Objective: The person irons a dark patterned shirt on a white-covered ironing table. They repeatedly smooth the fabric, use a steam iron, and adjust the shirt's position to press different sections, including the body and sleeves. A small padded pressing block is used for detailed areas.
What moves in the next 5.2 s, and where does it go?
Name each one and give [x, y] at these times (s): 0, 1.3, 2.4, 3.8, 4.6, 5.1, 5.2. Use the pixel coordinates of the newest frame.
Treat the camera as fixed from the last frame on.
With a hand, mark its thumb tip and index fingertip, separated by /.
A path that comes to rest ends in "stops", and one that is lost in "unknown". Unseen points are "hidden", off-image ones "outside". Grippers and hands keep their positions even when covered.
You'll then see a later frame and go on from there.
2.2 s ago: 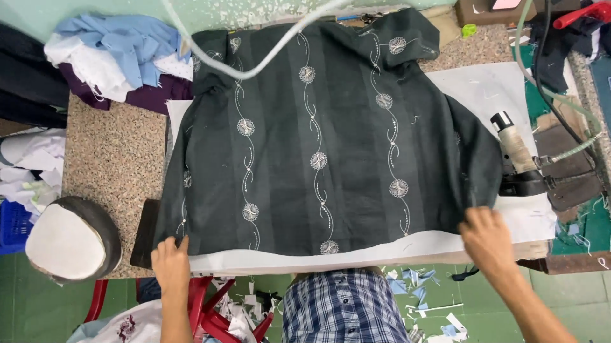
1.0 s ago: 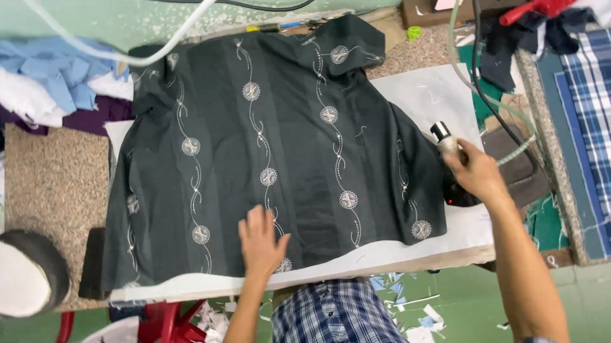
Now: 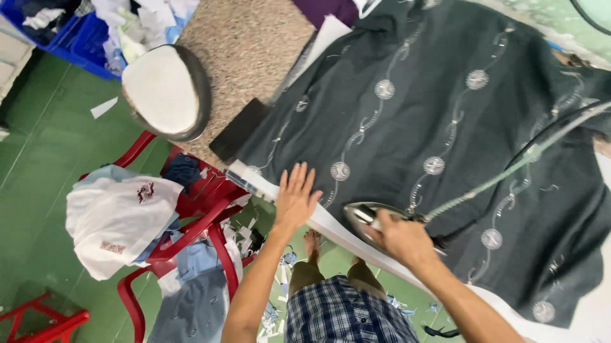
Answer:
steam iron: [387, 227] [305, 184] [364, 112] [417, 253] [389, 249] [381, 232] [376, 210]
dark wooden clapper block: [239, 131] [196, 235] [324, 173] [346, 99] stops
left hand: [318, 190]/[312, 168] [221, 235]/[204, 216] [331, 185]/[329, 163] [306, 183]/[300, 167] [315, 191]/[287, 166] [305, 184]/[288, 165] [307, 186]/[286, 165]
right hand: [369, 231]/[383, 222] [282, 186]/[296, 174] [343, 94]/[361, 97] [394, 265]/[402, 245] [362, 253]/[379, 243] [359, 229]/[378, 218] [355, 203]/[376, 192]

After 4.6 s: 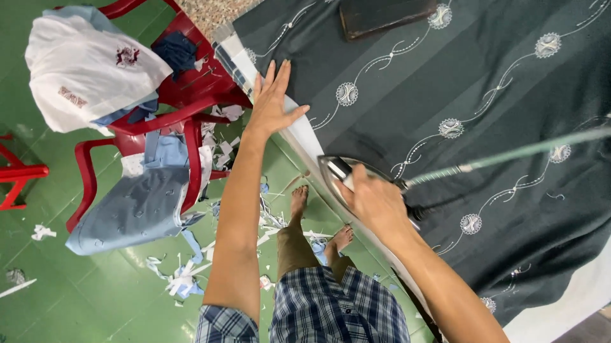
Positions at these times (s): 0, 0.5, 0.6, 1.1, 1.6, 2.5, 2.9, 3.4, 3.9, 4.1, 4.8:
steam iron: [365, 191] [364, 171] [369, 147] [436, 184] [458, 108] [449, 254] [414, 233] [367, 166] [463, 244] [461, 262] outside
dark wooden clapper block: [387, 13] [387, 13] [387, 13] [387, 13] [387, 13] [387, 13] [387, 13] [387, 13] [400, 89] [404, 97] [430, 240]
left hand: [309, 105]/[289, 62] [301, 93]/[290, 63] [303, 95]/[288, 62] [361, 124]/[353, 87] [365, 121]/[357, 85] [374, 128]/[384, 92] [362, 120]/[373, 91] [404, 45]/outside [398, 104]/[430, 83] [400, 120]/[429, 95] [419, 249]/[447, 244]
right hand: [335, 184]/[356, 182] [341, 159]/[366, 157] [349, 130]/[376, 128] [434, 164]/[456, 176] [456, 76]/[464, 92] [416, 252]/[435, 243] [380, 226]/[397, 213] [343, 150]/[361, 151] [481, 222]/[480, 242] [470, 240]/[470, 258] outside

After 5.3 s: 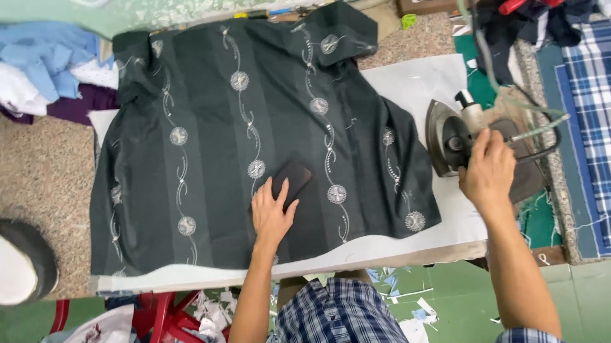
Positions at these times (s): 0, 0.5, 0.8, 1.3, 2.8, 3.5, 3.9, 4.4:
dark patterned shirt: [258, 148] [258, 148] [258, 148] [261, 150] [271, 199] [265, 178] [266, 184] [267, 179]
dark wooden clapper block: [287, 186] [232, 243] [61, 248] stops
left hand: [293, 200]/[287, 181] [235, 265]/[230, 248] [70, 252]/[48, 248] [74, 258]/[56, 254] outside/[190, 334] [235, 209]/[223, 188] [229, 202]/[214, 181] [222, 206]/[209, 185]
right hand: [457, 167]/[487, 130] [304, 236]/[301, 222] [283, 261]/[284, 244] [308, 276]/[309, 264] [376, 328]/[383, 311] [321, 173]/[323, 151] [316, 180]/[319, 158] [323, 181]/[330, 161]

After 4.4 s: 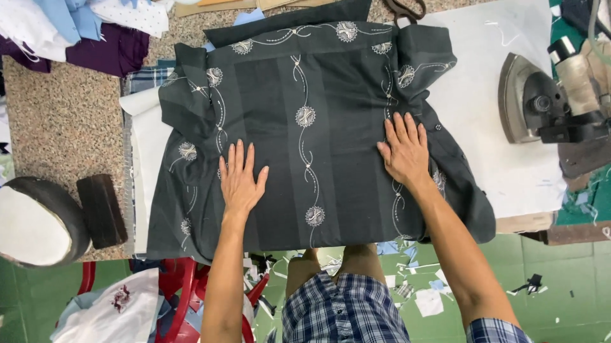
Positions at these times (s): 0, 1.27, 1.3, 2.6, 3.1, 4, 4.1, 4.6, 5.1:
steam iron: [546, 100] [390, 153] [380, 163] [336, 238] [355, 227] [279, 160] [283, 126] [378, 141] [364, 224]
left hand: [267, 170]/[252, 147] [274, 197]/[251, 183] [271, 195]/[248, 182] [240, 243]/[220, 226] [274, 214]/[249, 198] [239, 190]/[212, 175] [245, 170]/[217, 151] [278, 127]/[260, 102] [276, 132]/[260, 106]
right hand: [379, 145]/[387, 122] [382, 161]/[400, 138] [364, 172]/[381, 150] [310, 271]/[319, 249] [334, 259]/[340, 238] [236, 163]/[255, 148] [240, 122]/[263, 111] [361, 104]/[384, 115] [351, 210]/[370, 209]

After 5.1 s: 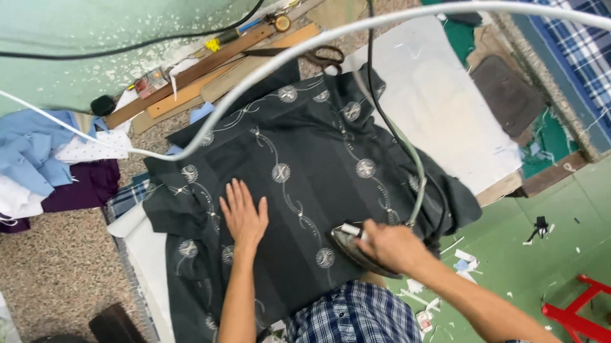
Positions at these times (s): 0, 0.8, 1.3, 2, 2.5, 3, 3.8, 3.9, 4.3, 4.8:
dark patterned shirt: [296, 200] [296, 200] [296, 200] [303, 193] [400, 235] [446, 319] outside outside [298, 296] [285, 231]
steam iron: [374, 248] [436, 104] stops
round white-topped padded pressing block: [62, 339] [62, 339] [62, 339] outside [99, 293] [294, 246] [296, 256] [296, 256] [296, 256] hidden
left hand: [265, 201]/[242, 184] [328, 215]/[301, 201] outside outside outside/[94, 319] [283, 281]/[274, 268] outside outside [145, 310]/[138, 327] [306, 296]/[276, 291]
right hand: [358, 245]/[373, 236] [450, 121]/[451, 97] [274, 169]/[267, 157] [232, 116]/[229, 108] [431, 197]/[424, 183] outside [381, 330]/[362, 334] [412, 329]/[395, 334] [384, 175]/[372, 168] [368, 215]/[364, 194]

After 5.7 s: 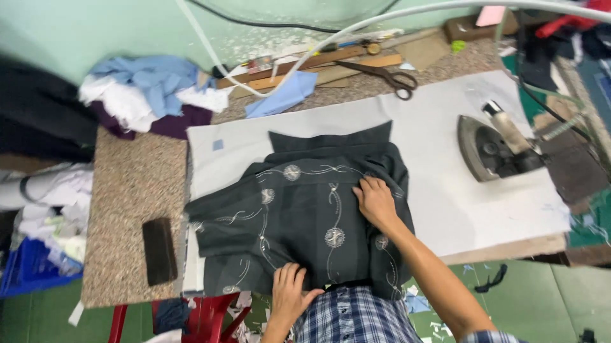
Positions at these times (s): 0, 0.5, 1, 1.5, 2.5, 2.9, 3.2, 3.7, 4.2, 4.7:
dark patterned shirt: [310, 214] [300, 215] [319, 223] [325, 218] [325, 216] [330, 214] [325, 216] stops
steam iron: [496, 146] [496, 146] [496, 146] [496, 146] [488, 149] [491, 154] [446, 199] [323, 219] [317, 214] [338, 197]
left hand: [324, 289]/[304, 271] [316, 284]/[311, 282] [350, 295]/[345, 300] [336, 238]/[323, 215] [393, 246]/[382, 214] [340, 213]/[334, 199] [305, 216]/[299, 183] [296, 231]/[284, 177] [296, 233]/[281, 180] [296, 233]/[293, 184]
right hand: [355, 189]/[359, 185] [351, 184]/[353, 188] [382, 179]/[389, 182] [345, 217]/[346, 198] [526, 162]/[525, 146] [486, 132]/[494, 136] [436, 177]/[455, 165] [298, 197]/[316, 197] [295, 193]/[311, 198] [317, 174]/[333, 176]

